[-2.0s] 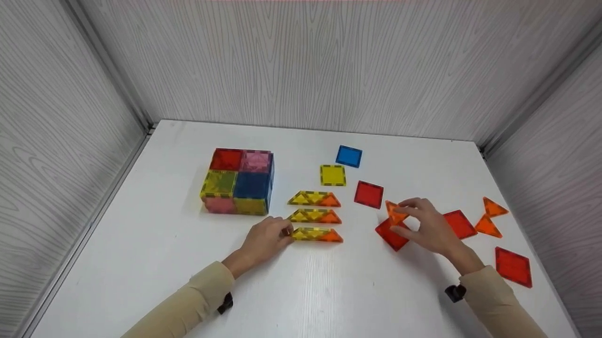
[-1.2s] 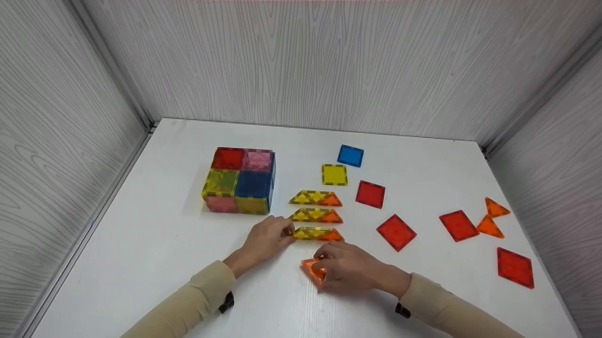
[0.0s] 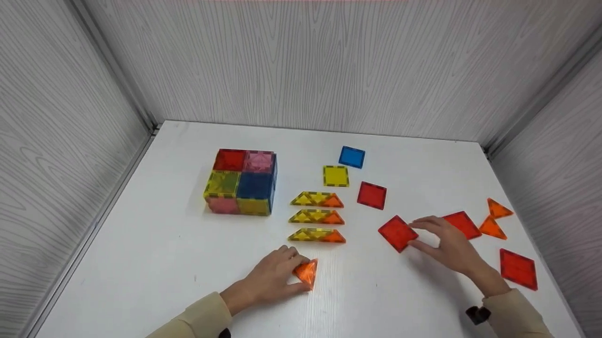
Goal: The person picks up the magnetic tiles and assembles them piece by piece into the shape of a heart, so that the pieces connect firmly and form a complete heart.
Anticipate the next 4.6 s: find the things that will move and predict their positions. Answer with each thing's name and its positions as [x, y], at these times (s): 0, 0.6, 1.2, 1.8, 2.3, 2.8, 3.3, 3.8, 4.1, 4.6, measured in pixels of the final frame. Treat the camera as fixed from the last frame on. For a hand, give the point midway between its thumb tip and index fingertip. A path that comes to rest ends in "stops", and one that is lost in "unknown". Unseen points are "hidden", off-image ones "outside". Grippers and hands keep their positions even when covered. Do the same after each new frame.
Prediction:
orange triangle tile: [492, 228] [491, 227] [491, 228] [491, 231] [490, 229] [458, 222] [407, 244] [364, 269] [360, 271] [335, 274]
left hand: [306, 269] [311, 272] [312, 270] [312, 269] [312, 269] [313, 269] [312, 269] [314, 269] [315, 269] [320, 268]
right hand: [405, 230] [475, 219] [480, 223] [477, 226] [477, 222] [444, 218] [395, 241] [354, 270] [348, 269] [327, 271]

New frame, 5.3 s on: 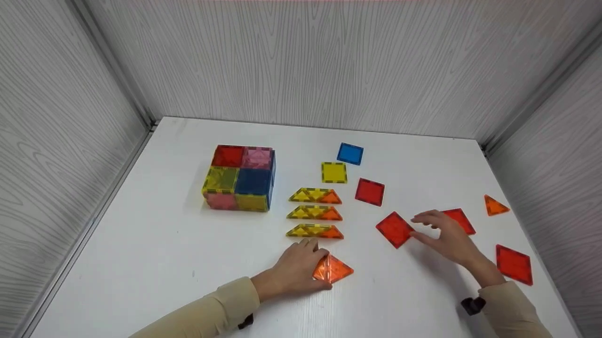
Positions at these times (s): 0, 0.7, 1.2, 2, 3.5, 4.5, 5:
orange triangle tile: [323, 269] [322, 270] [322, 270] [320, 269] [316, 269] [317, 269] [312, 262]
orange triangle tile: [340, 269] [339, 270] [340, 269] [337, 269] [332, 272] [331, 271] [328, 262]
orange triangle tile: [495, 206] [492, 207] [494, 205] [467, 207] [346, 260] stops
left hand: [327, 266] [327, 266] [327, 267] [325, 266] [323, 267] [320, 268] [311, 260]
right hand: [407, 224] [472, 201] [480, 202] [456, 204] [338, 264] [340, 266] [338, 261]

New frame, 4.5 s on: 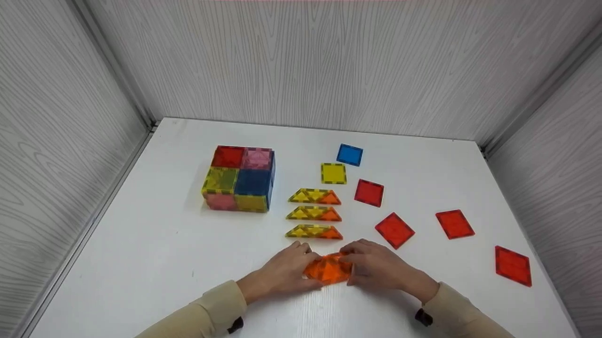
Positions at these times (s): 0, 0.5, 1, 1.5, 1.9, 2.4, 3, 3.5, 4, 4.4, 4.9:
red square tile: [394, 230] [394, 230] [394, 230] [393, 229] [393, 228] [393, 227] [386, 229] [369, 243] [356, 246] stops
left hand: [319, 269] [310, 261] [307, 257] [308, 257] [308, 256] [308, 256] [308, 256] [313, 257] [316, 257] [316, 257] [302, 232]
right hand: [339, 267] [338, 262] [338, 257] [381, 224] [386, 223] [385, 222] [376, 226] [363, 238] [351, 244] stops

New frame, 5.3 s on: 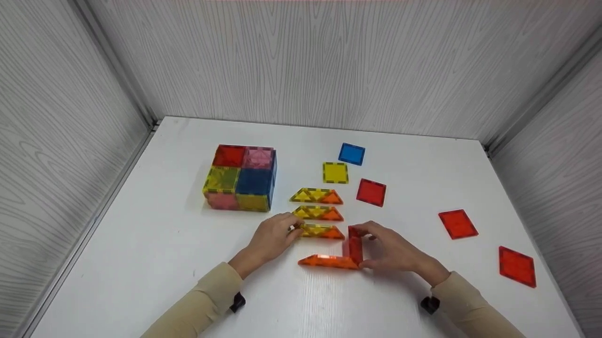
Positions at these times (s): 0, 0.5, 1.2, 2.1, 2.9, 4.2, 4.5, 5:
red square tile: [371, 192] [371, 192] [371, 192] [371, 192] [371, 192] [368, 208] [350, 222] [328, 244]
yellow and orange tile trapezoid: [316, 231] [332, 230] [325, 232] [324, 233] [315, 234] stops
left hand: [301, 224] [312, 226] [308, 237] [309, 257] [309, 257] [307, 258] [305, 258] [302, 259]
right hand: [350, 242] [348, 241] [343, 244] [344, 244] [350, 235] [367, 210] [349, 224] [327, 243]

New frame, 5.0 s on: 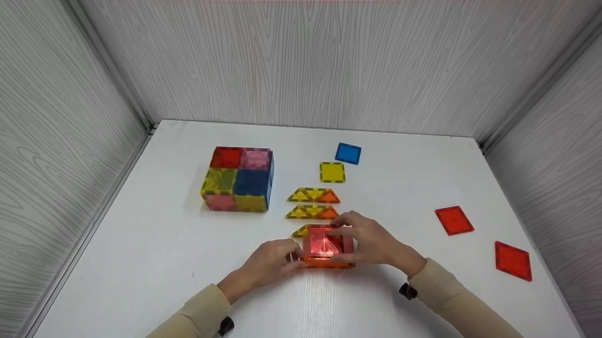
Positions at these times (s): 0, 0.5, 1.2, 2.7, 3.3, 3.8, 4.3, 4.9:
yellow square tile: [332, 172] [332, 172] [332, 171] [354, 189] [355, 191] [366, 205] [352, 212] [332, 228]
left hand: [300, 258] [301, 258] [300, 258] [300, 258] [300, 259] [296, 257] [315, 227] [333, 223]
right hand: [324, 242] [334, 212] [337, 184] [354, 190] [354, 192] [367, 201] [355, 211] [336, 227]

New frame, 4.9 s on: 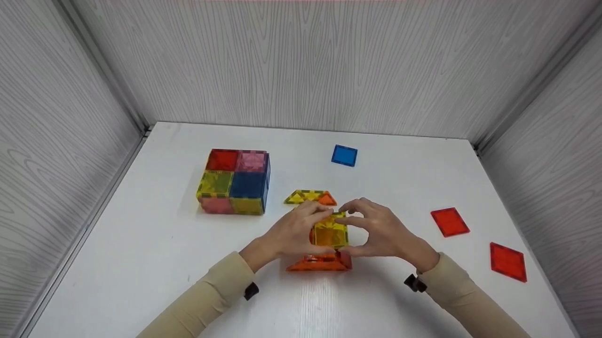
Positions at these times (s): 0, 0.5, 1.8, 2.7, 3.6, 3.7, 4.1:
red square tile: [346, 257] [344, 247] [344, 249] [345, 260] [317, 259] [310, 259] [282, 248]
red square tile: [321, 253] [321, 253] [321, 244] [321, 259] [289, 273] [282, 273] [255, 261]
yellow square tile: [329, 230] [295, 238] [294, 249] [293, 259] [262, 256] [255, 256] [229, 247]
yellow and orange tile trapezoid: hidden hidden hidden [317, 241] [288, 250] [281, 250] [252, 241]
left hand: [330, 226] [297, 235] [295, 245] [294, 250] [267, 245] [260, 245] [232, 237]
right hand: [333, 230] [331, 235] [331, 241] [329, 243] [299, 249] [293, 249] [268, 240]

